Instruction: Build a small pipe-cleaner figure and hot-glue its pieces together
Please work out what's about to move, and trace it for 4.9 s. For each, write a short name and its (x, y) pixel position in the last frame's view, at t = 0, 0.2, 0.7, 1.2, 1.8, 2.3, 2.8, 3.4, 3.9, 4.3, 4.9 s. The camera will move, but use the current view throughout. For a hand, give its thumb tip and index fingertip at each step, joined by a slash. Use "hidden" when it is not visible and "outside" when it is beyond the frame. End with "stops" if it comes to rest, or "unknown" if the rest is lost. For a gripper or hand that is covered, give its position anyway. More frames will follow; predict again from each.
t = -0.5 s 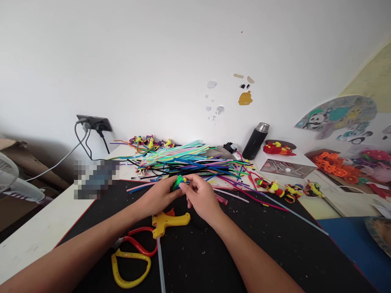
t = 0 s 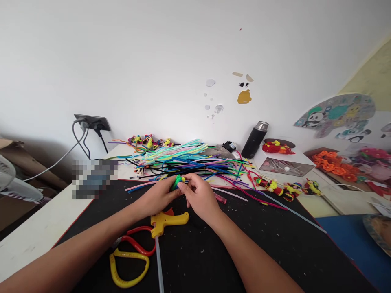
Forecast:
left hand: (184, 187)/(181, 190) (184, 187)/(183, 189) (183, 189)/(183, 190) (185, 192)/(182, 190) (184, 193)/(181, 195) (185, 193)/(181, 196) (183, 194)/(180, 197) (185, 196)/(186, 184) (184, 195)/(187, 173) (184, 191)/(182, 174) (181, 196)/(185, 173)
right hand: (179, 183)/(180, 182) (179, 183)/(180, 181) (179, 183)/(179, 181) (181, 181)/(180, 179) (179, 183)/(179, 180) (179, 183)/(180, 183) (177, 185)/(179, 185) (179, 180)/(181, 181) (183, 175)/(185, 181) (180, 178)/(181, 183) (179, 181)/(181, 185)

